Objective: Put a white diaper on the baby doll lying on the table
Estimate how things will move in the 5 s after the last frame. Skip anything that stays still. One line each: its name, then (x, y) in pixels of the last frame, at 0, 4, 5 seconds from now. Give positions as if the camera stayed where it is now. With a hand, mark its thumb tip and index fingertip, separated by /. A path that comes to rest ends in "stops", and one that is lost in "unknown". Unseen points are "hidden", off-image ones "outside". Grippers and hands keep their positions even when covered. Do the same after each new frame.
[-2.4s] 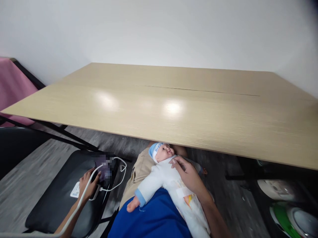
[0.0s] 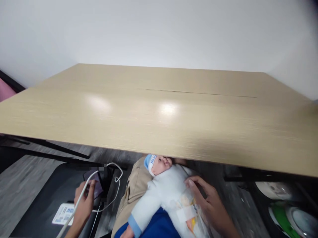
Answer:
white diaper: (189, 215) outside hidden
left hand: (94, 180)/(95, 184) outside/(212, 232) outside/(235, 235)

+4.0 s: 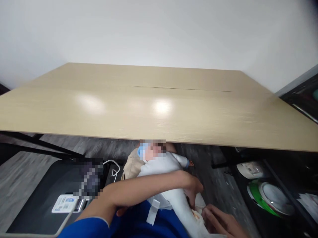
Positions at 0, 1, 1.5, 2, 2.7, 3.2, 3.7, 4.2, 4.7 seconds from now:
baby doll in white outfit: (164, 173) (156, 169) (156, 172) (156, 178) (152, 177) (154, 194) (179, 148) (166, 115) (163, 95)
white diaper: (198, 212) hidden hidden (170, 169) stops
left hand: (195, 213)/(194, 201) (200, 207)/(202, 189) (199, 213)/(201, 193) (198, 217)/(199, 203) outside/(193, 219) (131, 202)/(124, 181) (148, 139)/(149, 122) (145, 110)/(137, 105) (144, 91)/(139, 85)

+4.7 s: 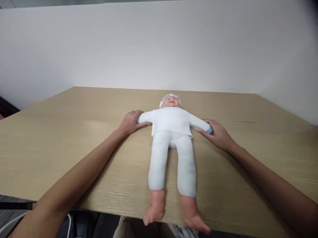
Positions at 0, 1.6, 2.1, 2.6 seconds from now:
right hand: (199, 129)/(200, 124) outside outside outside

